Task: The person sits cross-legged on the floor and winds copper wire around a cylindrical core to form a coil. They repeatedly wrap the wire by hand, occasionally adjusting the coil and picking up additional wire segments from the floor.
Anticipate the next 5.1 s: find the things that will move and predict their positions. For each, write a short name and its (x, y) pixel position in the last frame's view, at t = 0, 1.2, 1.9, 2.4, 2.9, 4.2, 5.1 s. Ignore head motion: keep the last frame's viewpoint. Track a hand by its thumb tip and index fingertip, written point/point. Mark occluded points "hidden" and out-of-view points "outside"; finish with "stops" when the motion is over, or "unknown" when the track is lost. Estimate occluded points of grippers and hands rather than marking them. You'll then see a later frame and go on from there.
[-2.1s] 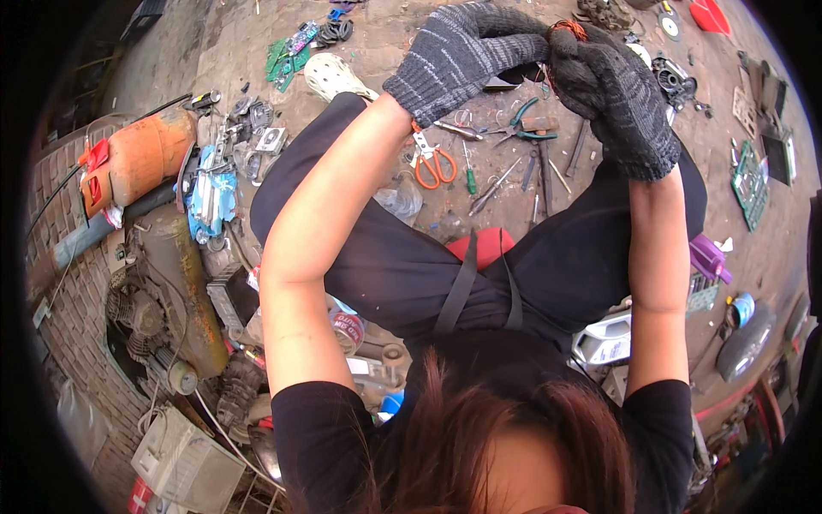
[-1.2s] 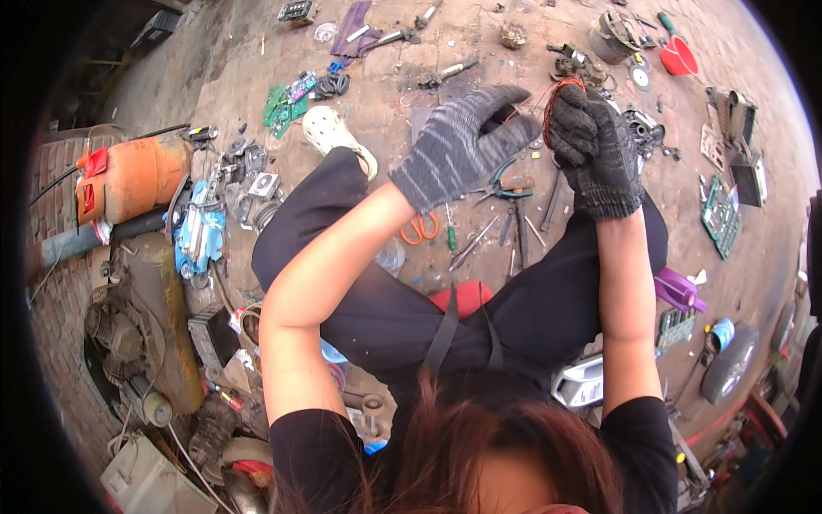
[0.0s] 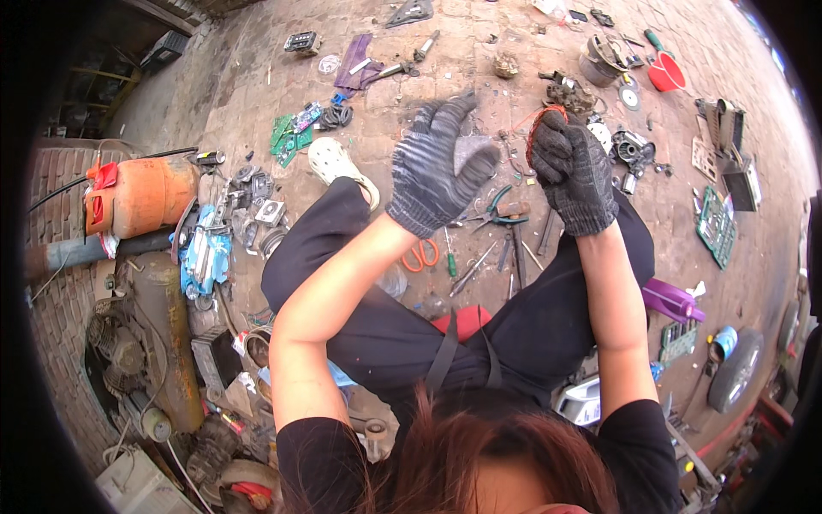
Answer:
copper wire coil: (538, 121) (542, 133) (524, 132) (522, 149) (546, 137) (551, 132) (535, 134)
left hand: (489, 141)/(478, 115) (501, 155)/(508, 185) (507, 155)/(506, 137) (494, 143)/(498, 129) (501, 148)/(511, 161) (517, 170)/(521, 153) (496, 151)/(507, 150)
right hand: (560, 122)/(555, 127) (538, 166)/(533, 148) (545, 130)/(544, 140) (552, 129)/(560, 139) (546, 157)/(538, 151) (582, 123)/(587, 127) (564, 124)/(571, 140)

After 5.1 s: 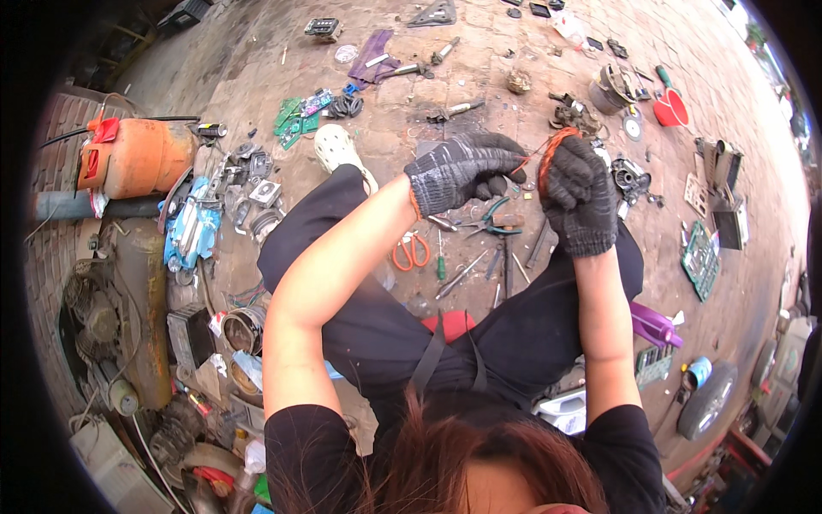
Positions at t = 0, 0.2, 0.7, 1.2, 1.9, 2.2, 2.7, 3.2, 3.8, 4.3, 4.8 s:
copper wire coil: (552, 148) (558, 144) (569, 139) (552, 152) (567, 138) (569, 138) (568, 154) (573, 136) (564, 139) (569, 137) (555, 143)
left hand: (513, 158)/(522, 159) (530, 164)/(532, 162) (512, 183)/(529, 161) (509, 192)/(531, 173) (498, 139)/(501, 125) (514, 151)/(518, 141) (521, 192)/(523, 206) (511, 145)/(506, 147) (524, 161)/(522, 140) (517, 148)/(534, 168) (515, 166)/(521, 139)
right hand: (581, 142)/(586, 157) (586, 139)/(591, 148) (586, 145)/(581, 150) (571, 147)/(566, 152) (570, 156)/(552, 151) (571, 155)/(555, 150) (581, 158)/(582, 169) (597, 142)/(589, 150) (583, 145)/(574, 151) (575, 151)/(564, 152) (577, 140)/(572, 150)

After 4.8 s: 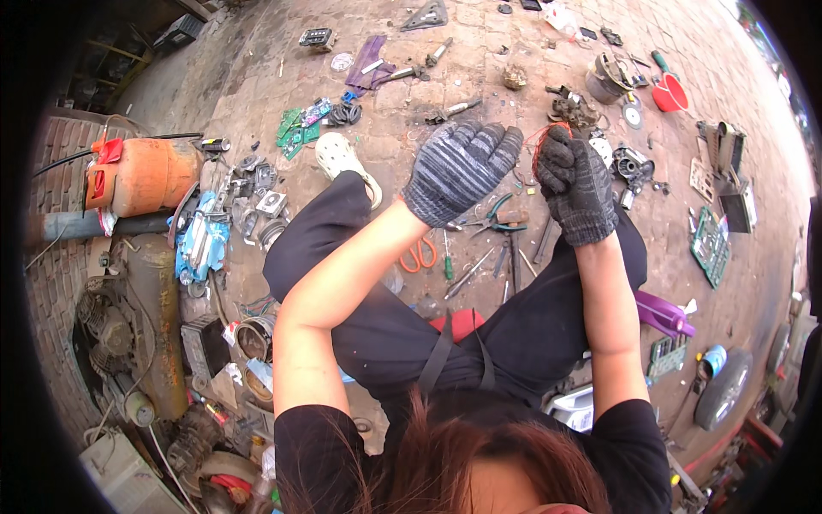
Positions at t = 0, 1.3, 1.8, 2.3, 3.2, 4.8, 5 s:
copper wire coil: (546, 135) (603, 162) (633, 182) (639, 194) (643, 224) (640, 215) (637, 214)
left hand: (508, 162)/(511, 134) (569, 200)/(585, 233) (472, 203)/(467, 202) (463, 210)/(455, 203) (449, 217)/(445, 211) (455, 206)/(450, 205) (468, 206)/(462, 204)
right hand: (568, 131)/(563, 141) (598, 183)/(597, 165) (652, 191)/(652, 169) (681, 212)/(658, 175) (680, 238)/(667, 218) (672, 227)/(662, 202) (667, 226)/(660, 202)

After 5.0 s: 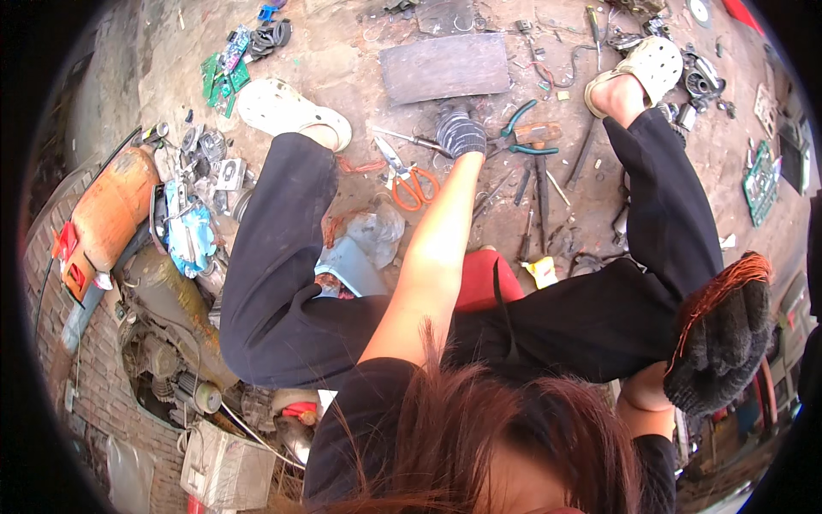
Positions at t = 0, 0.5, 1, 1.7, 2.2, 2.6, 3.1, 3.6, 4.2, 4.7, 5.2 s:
copper wire coil: (722, 284) (723, 287) (708, 254) (655, 117) (629, 125) (546, 210) (594, 178) (540, 283) (537, 279) (535, 271) (534, 284)
left hand: (473, 111)/(465, 108) (479, 111)/(469, 109) (474, 107)/(466, 103) (525, 232)/(542, 204) (502, 235)/(513, 200) (481, 259)/(509, 233) (474, 272)/(484, 243) (464, 269)/(496, 249) (468, 274)/(495, 255) (475, 274)/(502, 257) (463, 267)/(467, 244)
right hand: (741, 352)/(756, 287) (736, 346)/(757, 281) (711, 306)/(745, 258) (639, 127)/(602, 105) (605, 148)/(567, 121) (539, 212)/(521, 181) (598, 159)/(553, 134) (526, 253)/(497, 237) (537, 240)/(504, 239) (540, 228)/(508, 218) (553, 309)/(534, 275)

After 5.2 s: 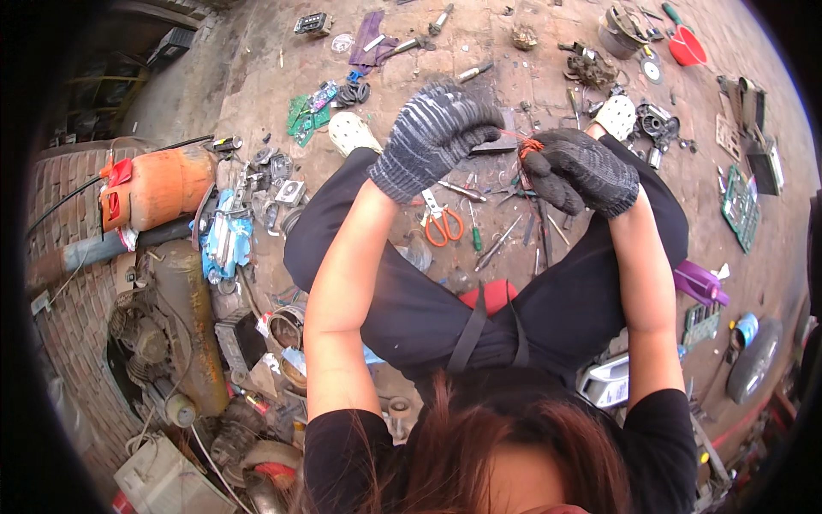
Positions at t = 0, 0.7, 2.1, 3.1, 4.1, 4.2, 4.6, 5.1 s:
copper wire coil: (529, 149) (545, 112) (549, 109) (549, 131) (571, 128) (567, 128) (550, 129) (545, 131)
left hand: (493, 136)/(494, 119) (522, 145)/(535, 130) (513, 124)/(525, 149) (511, 133)/(515, 117) (509, 134)/(532, 154) (521, 144)/(537, 158) (517, 162)/(516, 140) (519, 151)/(515, 128)
right hand: (543, 160)/(531, 162) (553, 117)/(549, 138) (558, 126)/(551, 133) (575, 102)/(571, 110) (584, 119)/(586, 130) (586, 122)/(587, 130) (574, 140)/(557, 119) (579, 115)/(557, 115)

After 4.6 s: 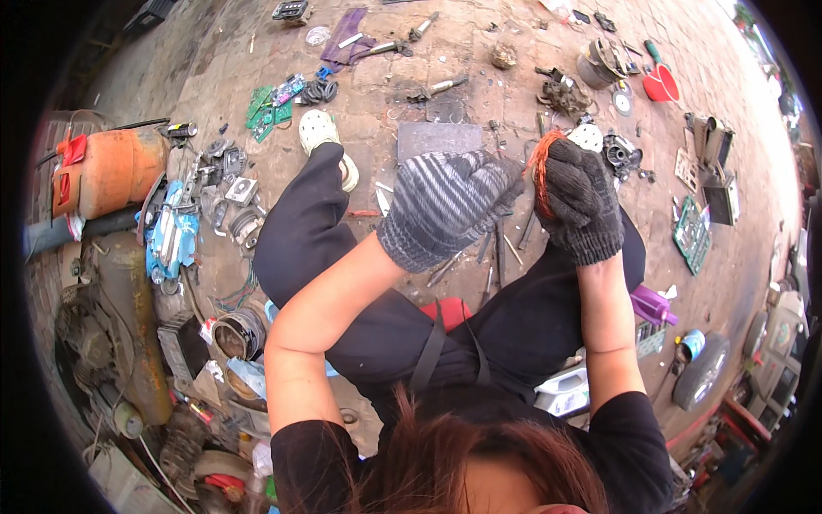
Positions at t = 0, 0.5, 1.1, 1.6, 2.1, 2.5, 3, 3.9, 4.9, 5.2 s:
copper wire coil: (542, 162) (537, 163) (531, 161) (528, 159) (566, 151) (555, 155) (559, 154) (549, 209) (569, 164) (558, 169)
left hand: (505, 193)/(509, 170) (508, 181)/(510, 158) (455, 128)/(463, 131) (502, 166)/(497, 154) (487, 190)/(481, 178) (508, 193)/(508, 151) (497, 162)/(507, 134) (503, 200)/(501, 211) (511, 175)/(538, 155) (531, 193)/(531, 190)
right hand: (562, 175)/(547, 151) (572, 152)/(550, 149) (557, 149)/(554, 160) (553, 149)/(549, 159) (576, 139)/(566, 146) (577, 159)/(561, 135) (583, 149)/(572, 131) (545, 232)/(536, 210) (599, 148)/(597, 146) (592, 141)/(584, 136)

